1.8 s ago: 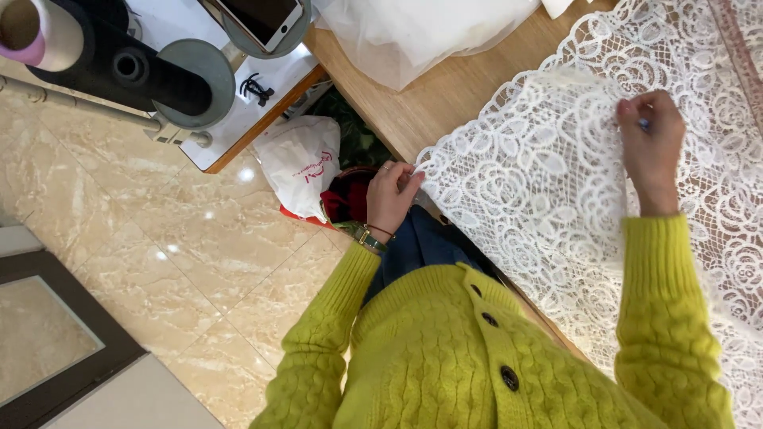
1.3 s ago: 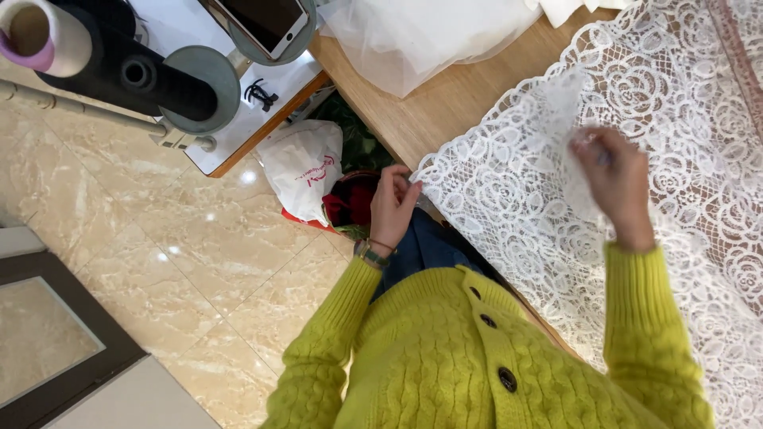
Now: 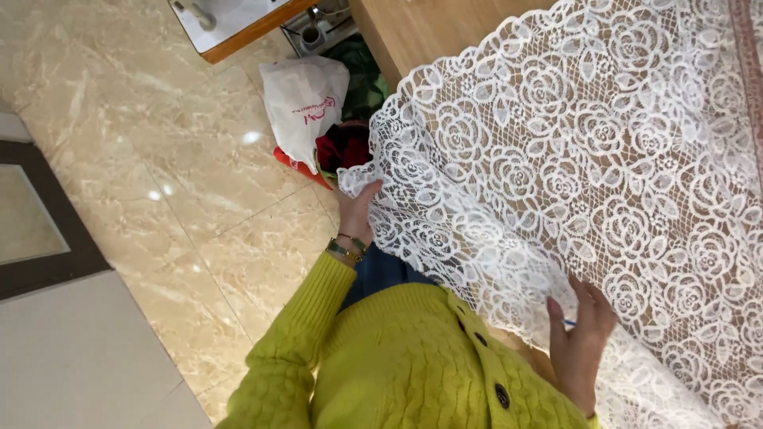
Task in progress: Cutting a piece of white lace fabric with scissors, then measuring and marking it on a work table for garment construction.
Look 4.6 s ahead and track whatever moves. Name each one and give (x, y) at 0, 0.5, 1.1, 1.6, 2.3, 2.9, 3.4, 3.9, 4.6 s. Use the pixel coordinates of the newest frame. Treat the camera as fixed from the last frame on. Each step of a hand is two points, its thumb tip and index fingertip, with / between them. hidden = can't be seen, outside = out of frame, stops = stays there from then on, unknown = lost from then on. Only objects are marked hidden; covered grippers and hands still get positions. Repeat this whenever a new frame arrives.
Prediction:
white lace fabric: (572, 179) (561, 200) (462, 228) (454, 224) (455, 229) (460, 226) (494, 240) (616, 240) (619, 200)
blue pen: (569, 323) (497, 355) (461, 374) (445, 371) (435, 369) (435, 369) (483, 382) (663, 321) (668, 319)
left hand: (383, 179)/(337, 173) (329, 177)/(346, 173) (292, 189)/(308, 182) (287, 191)/(301, 188) (288, 189)/(298, 187) (285, 185)/(294, 181) (304, 135)/(309, 133) outside (525, 119)/(539, 80)
right hand: (550, 301)/(570, 278) (524, 346)/(515, 333) (485, 356)/(479, 364) (469, 355)/(464, 358) (459, 354)/(451, 357) (454, 351)/(450, 363) (508, 369)/(504, 378) (673, 280)/(663, 289) (670, 302)/(695, 301)

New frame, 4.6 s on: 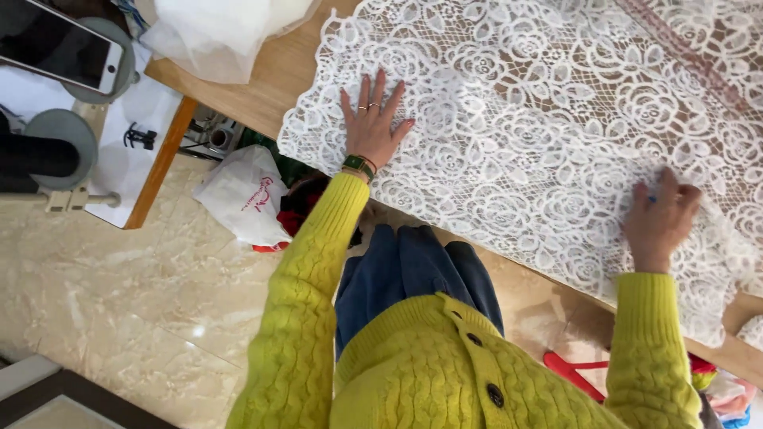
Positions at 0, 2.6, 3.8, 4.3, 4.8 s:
white lace fabric: (536, 131) (581, 119) (499, 78) (477, 78) (496, 85)
blue pen: (651, 199) outside (584, 118) (528, 79) (532, 85)
left hand: (413, 119)/(402, 81) (356, 27)/(355, 17) (309, 118)/(299, 110) (303, 128)/(293, 119) (306, 120)/(302, 109)
right hand: (643, 184)/(663, 169) outside (574, 109)/(576, 94) (507, 74)/(515, 76) (522, 75)/(522, 73)

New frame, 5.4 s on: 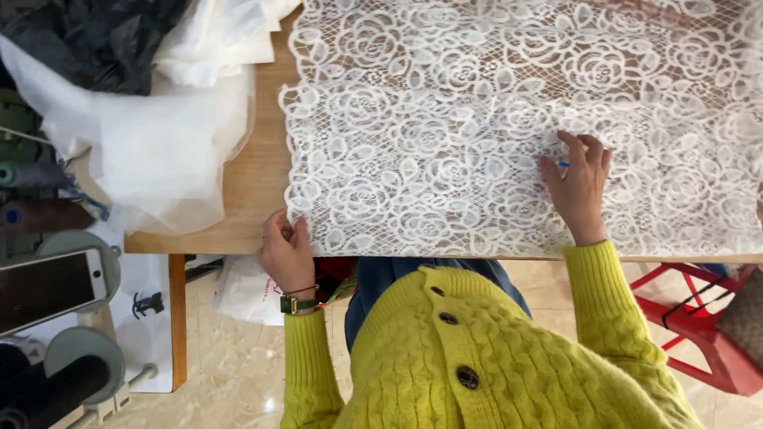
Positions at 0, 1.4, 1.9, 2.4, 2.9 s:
white lace fabric: (519, 125) (540, 113) (576, 72) (550, 113) (550, 113)
blue pen: (560, 163) hidden (745, 99) outside (735, 171)
clear ruler with red markings: (632, 6) (632, 6) (632, 6) outside (711, 65)
left hand: (303, 221)/(285, 214) (397, 118)/(367, 78) (393, 155)/(359, 126) (410, 201)/(381, 180) (436, 212)/(422, 190)
right hand: (546, 157)/(563, 132) (716, 113)/(731, 98) (721, 82)/(755, 64) (575, 5)/outside (707, 152)/(703, 160)

